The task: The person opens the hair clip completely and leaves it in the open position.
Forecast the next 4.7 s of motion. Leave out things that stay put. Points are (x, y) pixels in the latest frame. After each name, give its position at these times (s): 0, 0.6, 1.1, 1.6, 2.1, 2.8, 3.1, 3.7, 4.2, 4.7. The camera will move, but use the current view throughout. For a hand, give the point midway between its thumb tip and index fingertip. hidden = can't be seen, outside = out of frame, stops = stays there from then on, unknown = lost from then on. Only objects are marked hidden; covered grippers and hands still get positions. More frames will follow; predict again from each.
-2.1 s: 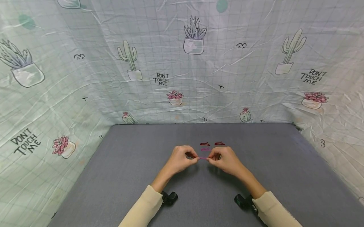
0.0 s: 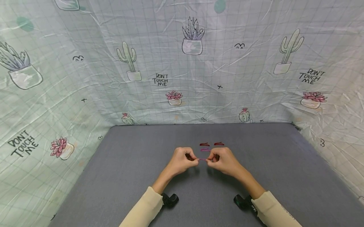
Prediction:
pink hair clip: (202, 160) (203, 159) (203, 159) (203, 159) (205, 161) (205, 161) (206, 160) (210, 157) (209, 159) (209, 160)
left hand: (195, 162) (195, 162) (196, 163) (196, 164) (197, 165) (198, 165) (199, 164) (203, 159) stops

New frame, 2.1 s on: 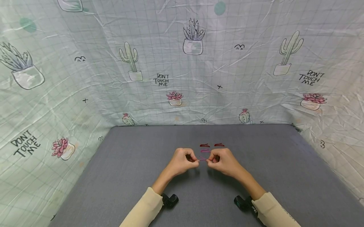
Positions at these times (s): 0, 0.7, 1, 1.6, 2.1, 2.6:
left hand: (196, 163) (196, 163) (197, 162) (202, 158) stops

